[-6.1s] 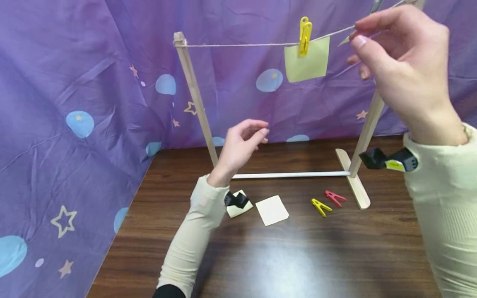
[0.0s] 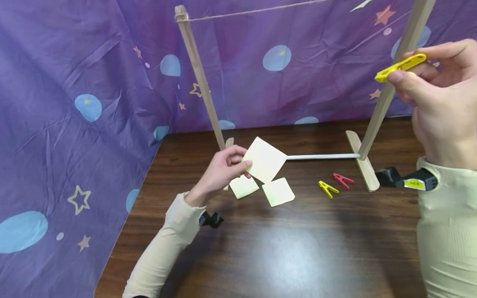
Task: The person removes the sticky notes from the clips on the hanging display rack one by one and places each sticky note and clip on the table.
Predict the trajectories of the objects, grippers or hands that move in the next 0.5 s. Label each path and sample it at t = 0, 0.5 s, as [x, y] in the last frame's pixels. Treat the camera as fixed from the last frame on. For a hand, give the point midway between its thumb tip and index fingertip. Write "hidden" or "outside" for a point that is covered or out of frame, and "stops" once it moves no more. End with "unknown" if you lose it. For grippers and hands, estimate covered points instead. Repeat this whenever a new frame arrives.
yellow clothespin: [400, 68] [392, 91]
pale yellow sticky note: [264, 160] [259, 168]
left hand: [258, 160] [253, 169]
right hand: [406, 66] [402, 88]

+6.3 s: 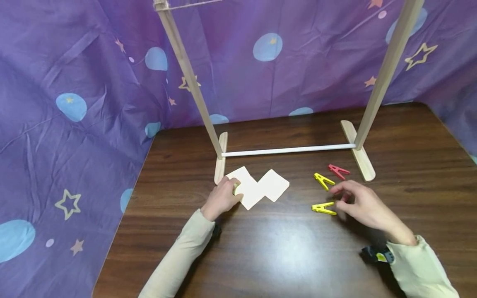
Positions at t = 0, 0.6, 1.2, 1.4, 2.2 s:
left hand: [247, 189] [248, 191] [249, 173] [251, 160] [278, 107]
right hand: [338, 197] [354, 174] [384, 130] [400, 104] outside

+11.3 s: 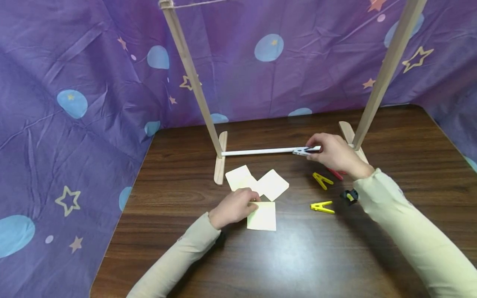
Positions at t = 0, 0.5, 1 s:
light blue clothespin: [302, 151] [296, 161] hidden
right hand: [312, 152] [306, 161] unknown

